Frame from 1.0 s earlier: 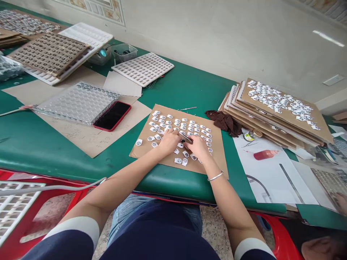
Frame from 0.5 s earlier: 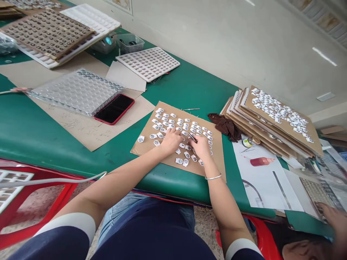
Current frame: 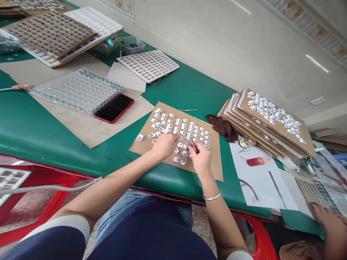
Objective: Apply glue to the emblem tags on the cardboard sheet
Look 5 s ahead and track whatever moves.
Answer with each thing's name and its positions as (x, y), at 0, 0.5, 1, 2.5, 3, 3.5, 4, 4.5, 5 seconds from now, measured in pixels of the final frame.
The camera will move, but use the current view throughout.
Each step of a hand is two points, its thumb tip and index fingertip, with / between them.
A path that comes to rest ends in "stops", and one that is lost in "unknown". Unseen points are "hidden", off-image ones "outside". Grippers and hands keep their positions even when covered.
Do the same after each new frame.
black tweezers: (194, 147) (195, 165) (182, 174) hidden (178, 161) (175, 160) (174, 161) (174, 161) (171, 164)
left hand: (177, 140)/(180, 138) (164, 160)/(166, 157) (173, 167)/(174, 163) (165, 147)/(167, 145) (162, 161)/(164, 157) (162, 162)/(167, 157) (161, 162)/(166, 157) (162, 163)/(166, 157) (165, 166)/(164, 165)
right hand: (190, 146)/(189, 145) (187, 168)/(191, 159) (186, 178)/(187, 176) (193, 167)/(191, 167) (185, 162)/(183, 162) (182, 161)/(179, 161) (181, 161)/(178, 162) (180, 162)/(178, 162) (178, 165)/(175, 166)

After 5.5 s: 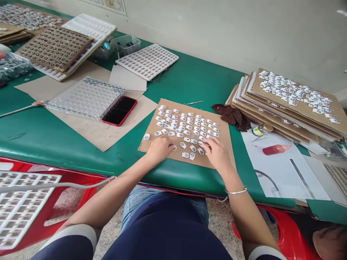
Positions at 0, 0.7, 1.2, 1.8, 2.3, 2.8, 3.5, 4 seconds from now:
black tweezers: (203, 142) (202, 137) (199, 137) (204, 165) (195, 169) stops
left hand: (175, 147)/(174, 147) (186, 139)/(186, 140) (186, 140)/(187, 138) (186, 171)/(189, 168) stops
right hand: (204, 144)/(203, 143) (207, 138)/(204, 138) (205, 139)/(203, 140) (212, 168)/(210, 167) (202, 169)/(199, 169) stops

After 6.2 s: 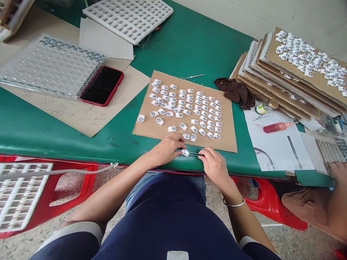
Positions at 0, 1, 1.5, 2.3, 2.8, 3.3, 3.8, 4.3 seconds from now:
black tweezers: (195, 155) (193, 154) (223, 150) (251, 149) (242, 128) (245, 133) stops
left hand: (182, 152)/(186, 151) (184, 155)/(189, 155) (185, 155)/(189, 156) (184, 119)/(185, 122) (190, 135)/(191, 131) (154, 147)/(158, 143) (146, 145)/(150, 141) (145, 147)/(149, 143)
right hand: (201, 155)/(199, 155) (200, 154)/(199, 157) (225, 154)/(224, 150) (255, 151)/(257, 149) (250, 131)/(249, 128) (188, 109)/(187, 115) (181, 108)/(184, 114) (177, 111)/(177, 114)

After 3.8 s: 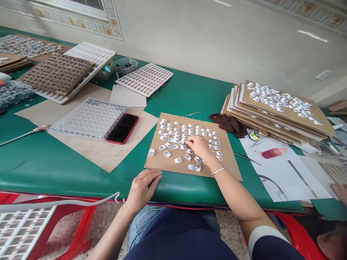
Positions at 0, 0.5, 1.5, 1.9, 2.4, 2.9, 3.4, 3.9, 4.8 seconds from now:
left hand: (159, 177)/(163, 173) (159, 180)/(162, 176) (159, 182)/(163, 177) (159, 182)/(163, 177) (165, 184)/(170, 180) (160, 139)/(161, 135) (146, 127)/(148, 125) (152, 133)/(155, 131) (180, 165)/(177, 165)
right hand: (187, 141)/(189, 146) (183, 144)/(183, 147) (178, 146)/(175, 145) (169, 148)/(168, 147) (238, 151)/(238, 148) (232, 161)/(227, 158) (170, 140)/(171, 140) (171, 139)/(174, 141) (204, 170)/(201, 169)

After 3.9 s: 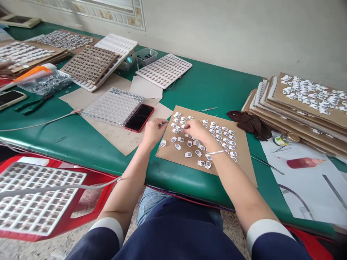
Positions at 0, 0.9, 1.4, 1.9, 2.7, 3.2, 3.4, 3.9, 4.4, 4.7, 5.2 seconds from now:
slim silver metal pick: (208, 109) (208, 109) (208, 109) (208, 109) (213, 101) (155, 105) (152, 120) (156, 121) (187, 132) (211, 140) (213, 154)
red glue squeeze bottle: (303, 162) (303, 162) (307, 159) outside (293, 144) (289, 160) (272, 164) (271, 168) (306, 159) (276, 128) (273, 126)
left hand: (165, 124)/(168, 122) (190, 158)/(187, 157) unknown
right hand: (183, 132)/(186, 134) (214, 167)/(212, 165) (305, 160)/(323, 163) outside (306, 145)/(297, 142) (305, 158)/(285, 153) (288, 164)/(272, 160) (286, 169)/(272, 164) (313, 158)/(301, 157) (275, 122)/(278, 125) (272, 119)/(272, 123)

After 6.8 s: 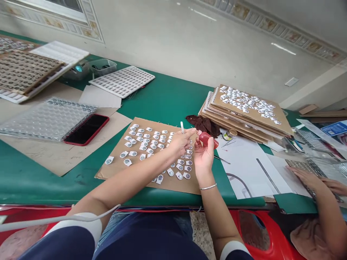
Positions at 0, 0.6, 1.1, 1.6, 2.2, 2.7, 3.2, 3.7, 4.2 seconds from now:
slim silver metal pick: (183, 131) (187, 134) (179, 173) (166, 193) (160, 177) (159, 168) (161, 169) (161, 169) (164, 174)
red glue squeeze bottle: (208, 139) (209, 146) (234, 138) (221, 132) (216, 146) (205, 154) (188, 178) (190, 174) (200, 154)
left hand: (197, 128)/(194, 131) (201, 131)/(198, 135) (183, 176)/(191, 173) (168, 197)/(177, 191) (167, 180)/(172, 178) (169, 169)/(172, 167) (168, 170)/(171, 170) (168, 171)/(170, 170) (170, 175)/(171, 174)
right hand: (212, 137)/(205, 135) (213, 141)/(208, 139) (242, 135)/(232, 136) (227, 126)/(218, 130) (224, 142)/(212, 143) (212, 150)/(203, 151) (192, 171)/(184, 176) (195, 168)/(187, 172) (201, 150)/(196, 151)

